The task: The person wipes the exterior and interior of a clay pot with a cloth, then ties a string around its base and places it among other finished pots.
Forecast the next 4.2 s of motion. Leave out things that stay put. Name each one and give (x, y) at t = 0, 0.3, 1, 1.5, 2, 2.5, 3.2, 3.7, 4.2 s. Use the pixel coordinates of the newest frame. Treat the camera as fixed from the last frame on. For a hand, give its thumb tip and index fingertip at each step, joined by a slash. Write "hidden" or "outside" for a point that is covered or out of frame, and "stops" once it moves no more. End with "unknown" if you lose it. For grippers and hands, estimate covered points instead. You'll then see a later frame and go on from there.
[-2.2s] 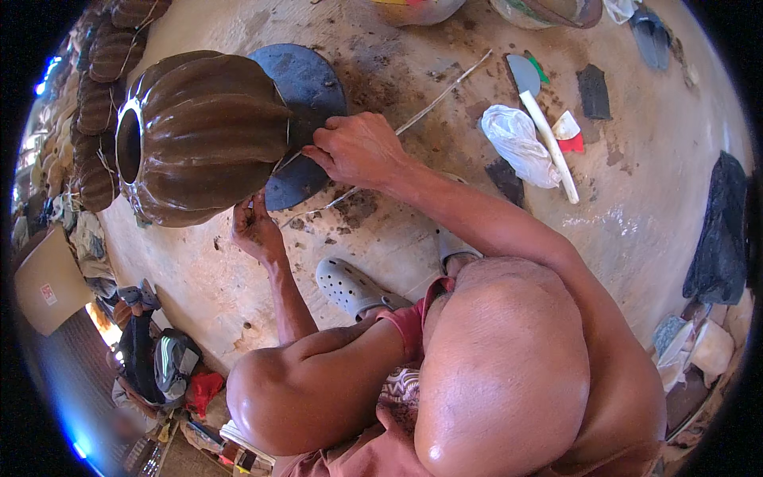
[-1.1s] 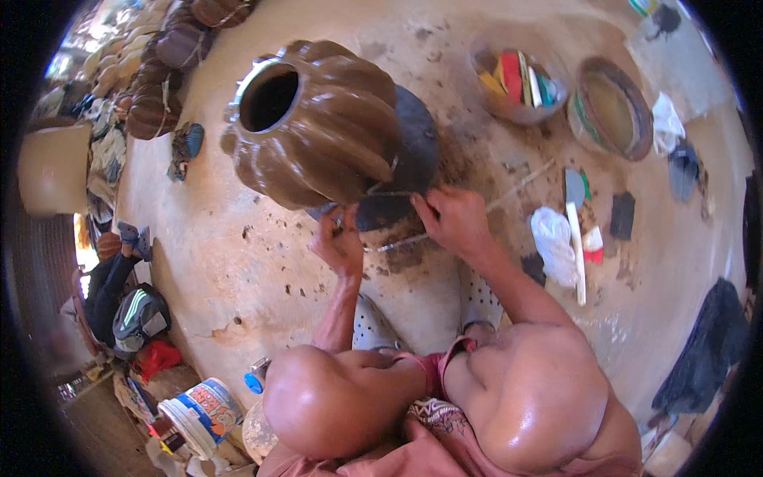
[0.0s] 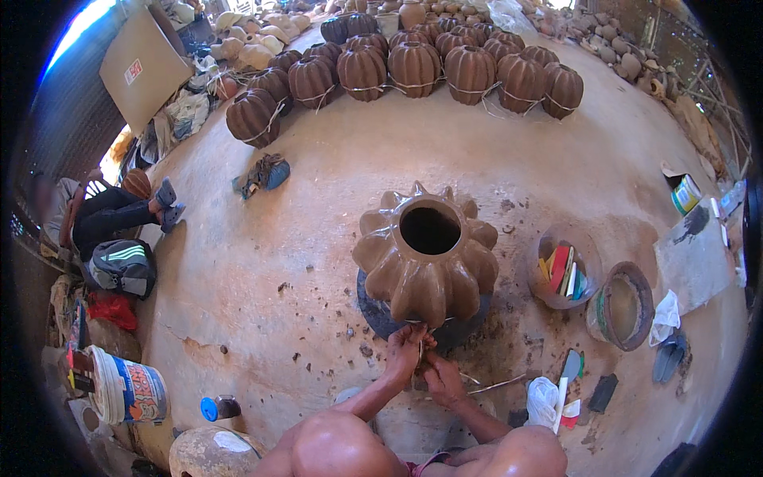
pale string: (427, 337) (427, 342) (429, 331) (422, 325) (426, 327) (427, 326) (428, 325) (420, 325) (413, 328)
left hand: (422, 325)/(427, 330) (420, 322)/(427, 331) (424, 331)/(426, 330) (421, 334)/(426, 331) (421, 333)/(428, 330) (423, 334)/(427, 330) (406, 328)/(404, 324) (390, 319)/(386, 317) (327, 311)/(321, 298)
right hand: (421, 367)/(419, 355) (436, 353)/(440, 356) (440, 331)/(443, 330) (433, 332)/(434, 333) (435, 334)/(443, 329) (438, 339)/(439, 329) (449, 338)/(455, 334) (462, 334)/(465, 327) (518, 329)/(522, 319)

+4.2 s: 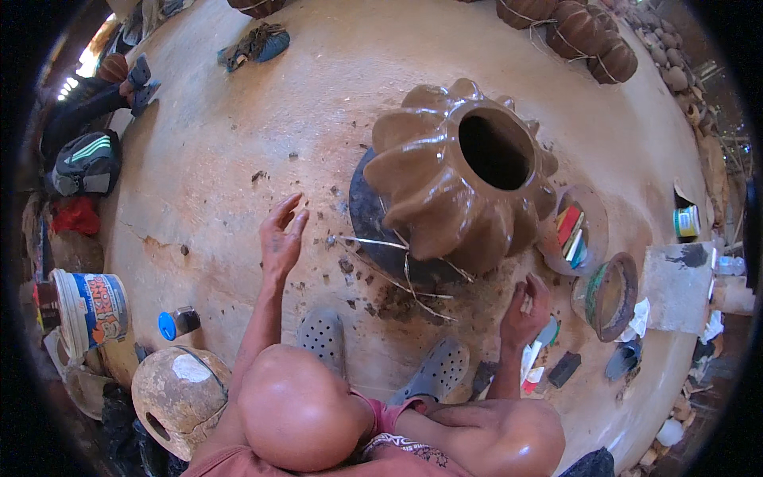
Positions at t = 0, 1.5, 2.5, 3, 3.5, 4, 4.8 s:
glossy wet ribbed clay pot: (461, 175) (461, 175) (461, 180) (453, 187) (453, 190) (451, 193) (447, 196)
pale string: (407, 250) (407, 250) (399, 186) (392, 185) (393, 187) (391, 191) (380, 202)
left hand: (307, 213)/(303, 197) (357, 106)/(338, 142) (397, 150)/(396, 171) (397, 154)/(395, 177) (401, 160)/(395, 179) (402, 159)/(397, 178) (389, 168)/(394, 184)
right hand: (521, 285)/(529, 276) (508, 254)/(481, 268) (503, 254)/(469, 258) (487, 259)/(472, 263) (481, 251)/(457, 254) (479, 256)/(454, 260) (490, 256)/(467, 262)

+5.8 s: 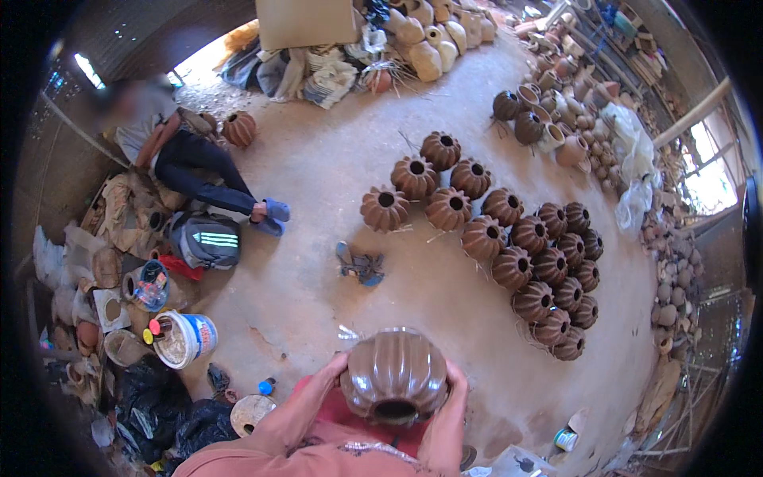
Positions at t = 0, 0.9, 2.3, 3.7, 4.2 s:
glossy wet ribbed clay pot: (395, 376) (327, 151) (462, 29) (570, 135) (554, 152)
pale string: (361, 337) (292, 163) hidden (550, 134) (534, 151)
left hand: (363, 356)/(363, 343) (310, 163)/(312, 164) (437, 45)/(436, 51) (545, 131)/(545, 137) (533, 157)/(533, 162)
right hand: (422, 371)/(414, 369) (349, 137)/(345, 143) (485, 33)/(477, 36) (577, 153)/(571, 155) (556, 157)/(552, 162)

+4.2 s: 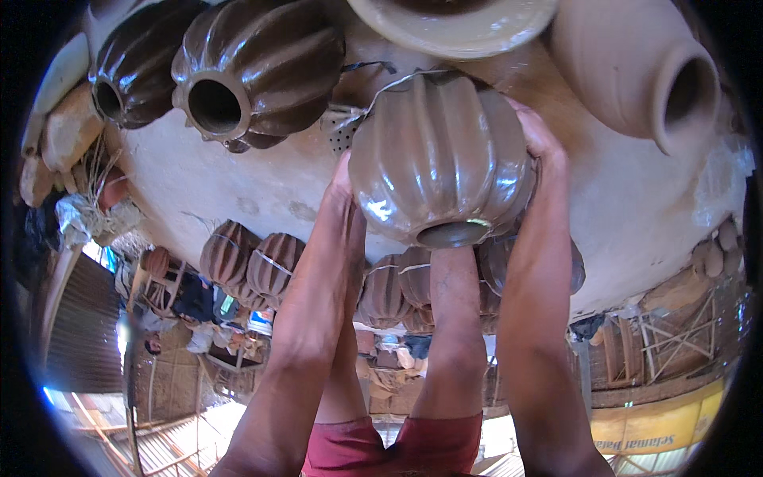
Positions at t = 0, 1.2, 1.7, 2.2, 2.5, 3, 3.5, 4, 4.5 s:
glossy wet ribbed clay pot: (441, 160) (420, 129) (414, 133) (418, 132) (427, 123) stops
pale string: (376, 99) (353, 87) (371, 63) (372, 63) hidden hidden hidden hidden hidden
left hand: (372, 141)/(385, 138) (361, 111)/(377, 109) (355, 107)/(372, 105) (357, 107)/(374, 107) (333, 138)/(348, 135) (219, 219)/(223, 195) (238, 270)/(239, 231) (384, 363)/(383, 322) (503, 312)/(501, 281)
right hand: (493, 101)/(482, 97) (469, 72)/(470, 73) (469, 86)/(471, 82) (470, 81)/(466, 85) (528, 102)/(526, 96) (469, 337)/(468, 331) (350, 333)/(353, 324) (326, 330)/(324, 322) (380, 331)/(378, 322)

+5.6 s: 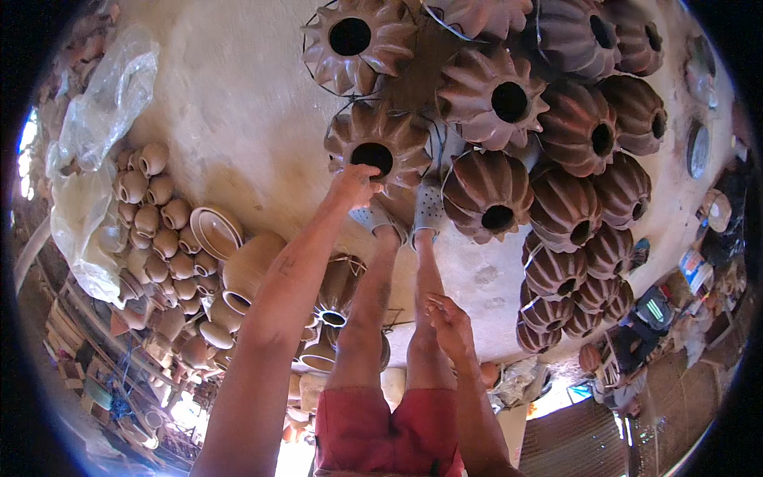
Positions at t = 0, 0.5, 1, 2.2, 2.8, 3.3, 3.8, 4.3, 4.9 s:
left hand: (381, 187)/(378, 175) (357, 62)/(349, 42) (361, 69)/(354, 48) (361, 68)/(350, 49) (362, 73)/(352, 73) (358, 73)/(352, 73) (365, 57)/(359, 53) (358, 238)/(356, 225) (423, 190)/(422, 191)
right hand: (431, 308)/(430, 297) (416, 312)/(415, 303) (418, 307)/(417, 299) (411, 306)/(410, 298) (407, 304)/(406, 297) (407, 302)/(407, 292) (408, 301)/(407, 294) (457, 313)/(457, 303) (533, 226)/(522, 225)

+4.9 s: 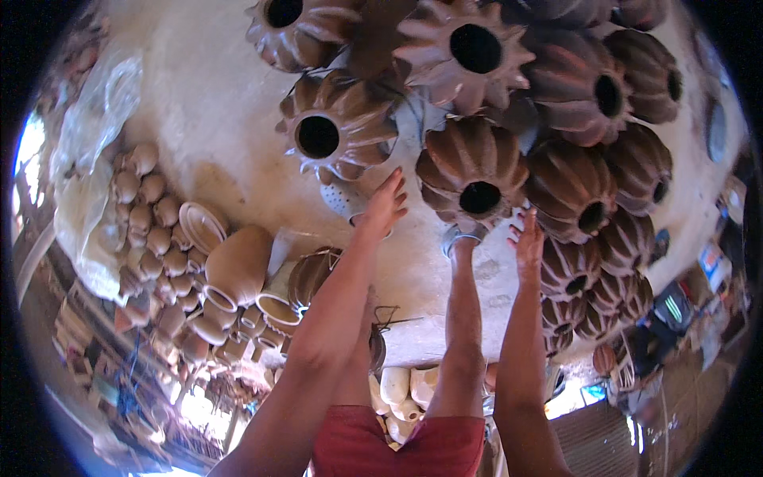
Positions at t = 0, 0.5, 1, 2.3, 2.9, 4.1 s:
ribbed clay pot with black cord: (336, 125) (336, 125) (336, 125) (345, 134) (267, 211) (271, 243)
left hand: (396, 171)/(400, 173) (388, 187)/(398, 180) (276, 123)/(293, 122) (303, 121)/(322, 124) (256, 230)/(271, 217) (262, 249)/(272, 240)
right hand: (532, 210)/(521, 212) (540, 206)/(524, 206) (413, 98)/(416, 98) (424, 114)/(416, 113) (283, 151)/(290, 154) (292, 202)/(298, 206)

